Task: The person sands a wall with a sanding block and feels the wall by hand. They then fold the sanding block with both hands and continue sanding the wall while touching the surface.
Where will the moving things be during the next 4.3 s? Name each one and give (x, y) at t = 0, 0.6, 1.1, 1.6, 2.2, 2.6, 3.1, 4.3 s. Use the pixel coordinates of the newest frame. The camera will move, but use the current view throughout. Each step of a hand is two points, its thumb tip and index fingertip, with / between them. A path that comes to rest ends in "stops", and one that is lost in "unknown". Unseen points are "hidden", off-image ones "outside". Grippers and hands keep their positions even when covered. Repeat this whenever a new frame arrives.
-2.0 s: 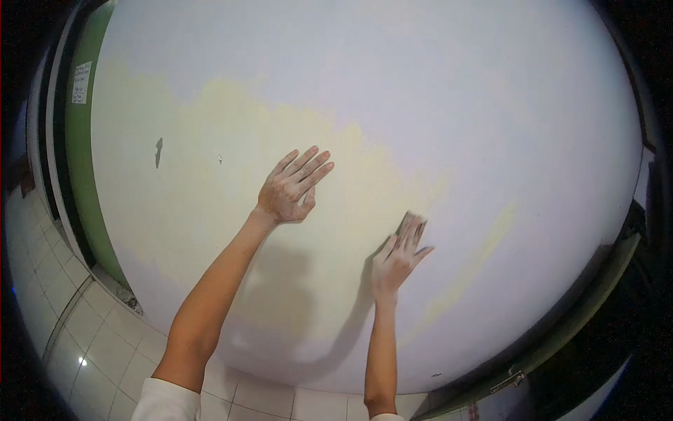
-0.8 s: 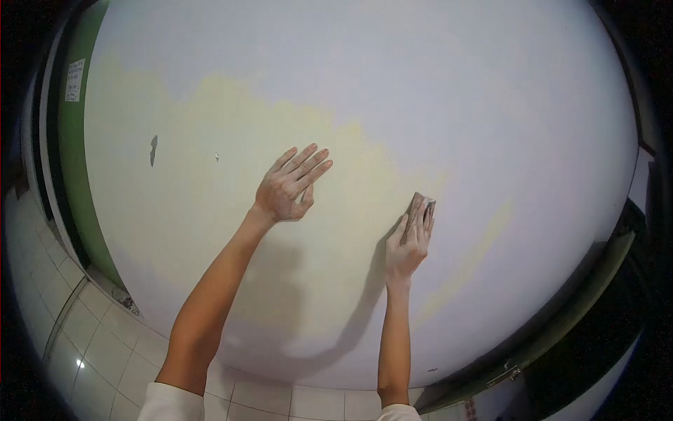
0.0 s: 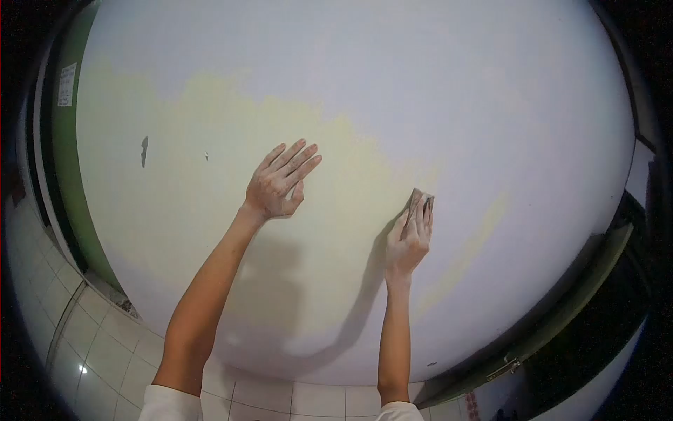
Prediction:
right hand: (408, 215)/(418, 197) (408, 217)/(418, 201) (416, 211)/(420, 199) (418, 210)/(424, 196) (420, 206)/(426, 194) (420, 205)/(424, 194) (416, 207)/(423, 192) (415, 202)/(422, 189)

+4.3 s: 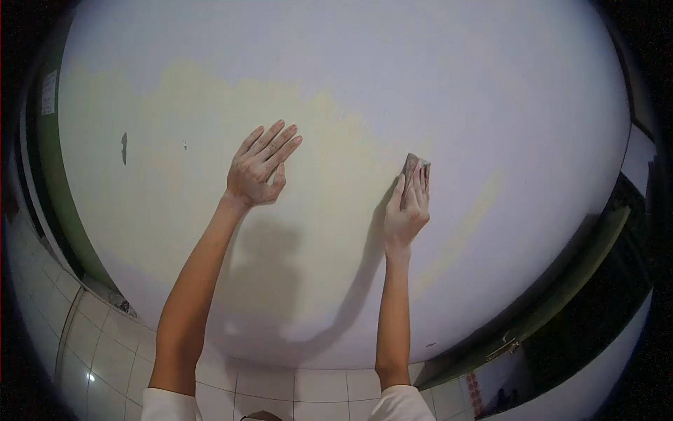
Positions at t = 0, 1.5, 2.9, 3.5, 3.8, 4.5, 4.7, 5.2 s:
folded sandpaper sanding block: (417, 171) (394, 205) (408, 188) (415, 177) (415, 179) (407, 187) (416, 174) (410, 187)
right hand: (403, 180)/(410, 167) (382, 215)/(392, 199) (391, 198)/(404, 179) (400, 187)/(409, 172) (399, 186)/(409, 171) (393, 196)/(400, 179) (399, 185)/(407, 173) (398, 196)/(406, 177)

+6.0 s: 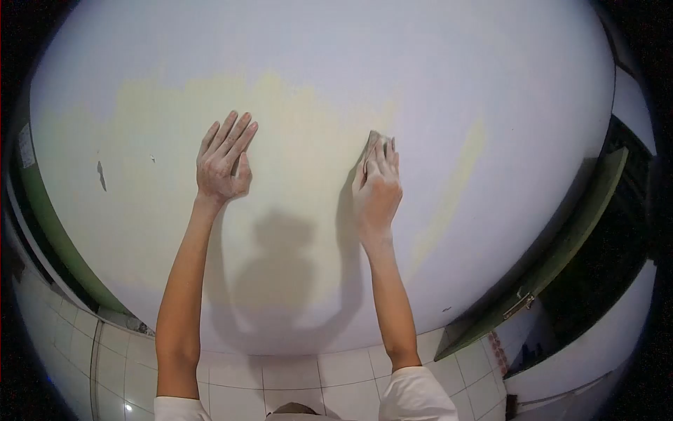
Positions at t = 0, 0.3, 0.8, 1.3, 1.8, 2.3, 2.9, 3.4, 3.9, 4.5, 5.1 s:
folded sandpaper sanding block: (381, 148) (381, 151) (377, 147) (379, 137) (365, 149) (352, 173) (363, 119) (358, 164) (310, 132) (385, 176) (337, 198)
left hand: (237, 156)/(254, 123) (237, 156)/(255, 122) (237, 156)/(255, 123) (237, 156)/(255, 123) (237, 156)/(254, 122) (237, 157)/(254, 124) (237, 155)/(255, 123) (238, 158)/(254, 123) (245, 158)/(242, 115) stops
right hand: (367, 162)/(370, 152) (367, 165)/(371, 148) (364, 161)/(368, 142) (364, 152)/(367, 139) (356, 168)/(352, 153) (337, 187)/(343, 167) (349, 136)/(362, 104) (340, 181)/(352, 150) (292, 151)/(299, 118) (353, 188)/(381, 160) (320, 225)/(324, 190)

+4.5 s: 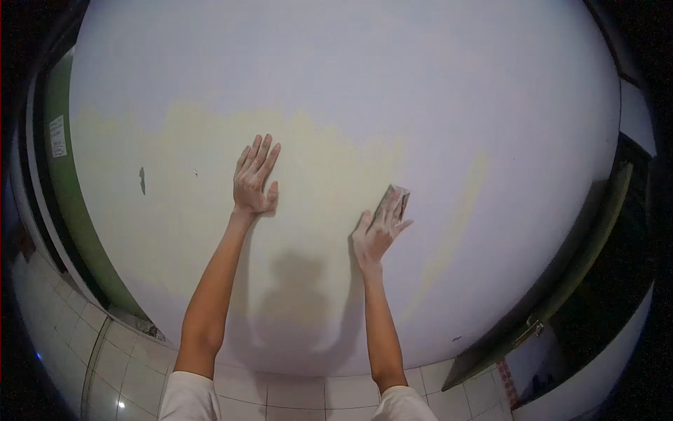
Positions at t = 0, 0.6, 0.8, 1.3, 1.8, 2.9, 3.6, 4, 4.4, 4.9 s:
folded sandpaper sanding block: (395, 202) (355, 220) (355, 233) (319, 153) (342, 212) (320, 164) (319, 188) (318, 191) (322, 184) (347, 142)
right hand: (369, 212)/(393, 189) (338, 242)/(343, 212) (340, 254)/(346, 226) (303, 179)/(310, 142) (323, 232)/(331, 202) (300, 187)/(313, 154) (297, 206)/(310, 177) (295, 211)/(310, 181) (298, 202)/(316, 172) (320, 161)/(342, 129)

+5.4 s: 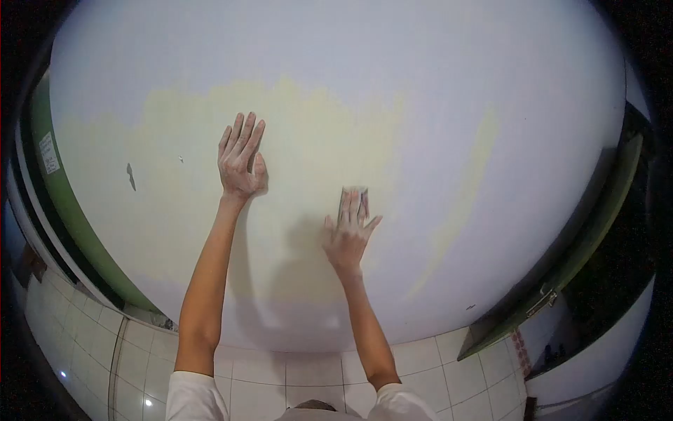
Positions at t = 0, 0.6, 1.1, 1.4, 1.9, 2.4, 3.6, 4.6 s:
folded sandpaper sanding block: (354, 203) (374, 193) (388, 147) (399, 127) (368, 243) (404, 125) (342, 320) (351, 339)
left hand: (255, 156)/(262, 121) (254, 156)/(262, 122) (255, 154)/(264, 121) (257, 152)/(264, 122) (259, 151)/(265, 122) (259, 152)/(267, 123) (260, 153)/(267, 122) (272, 162)/(289, 143)
right hand: (331, 216)/(348, 190) (351, 207)/(371, 180) (363, 166)/(385, 137) (372, 143)/(396, 113) (351, 254)/(365, 234) (375, 139)/(400, 110) (337, 324)/(345, 311) (358, 336)/(354, 336)

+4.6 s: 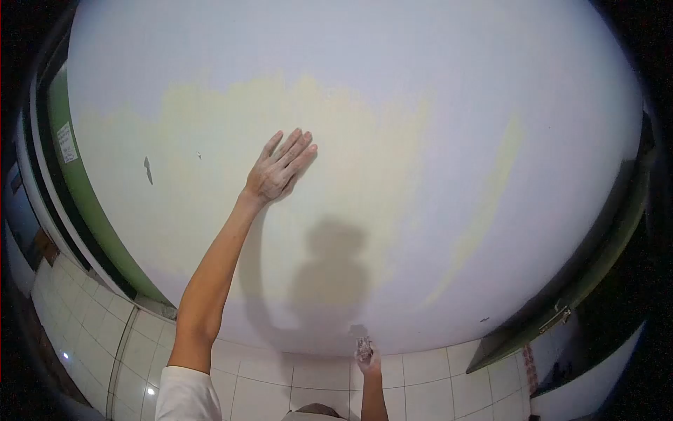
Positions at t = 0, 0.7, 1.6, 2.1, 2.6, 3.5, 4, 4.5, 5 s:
folded sandpaper sanding block: (364, 347) (401, 304) (404, 234) (359, 356) (379, 370) (398, 126) (395, 137) (383, 133) (377, 127)
right hand: (371, 344)/(367, 345) (406, 303)/(405, 294) (391, 240)/(400, 222) (357, 352)/(359, 344) (384, 362)/(376, 367) (389, 142)/(389, 113) (383, 155)/(386, 124) (368, 150)/(374, 117) (361, 146)/(366, 113)

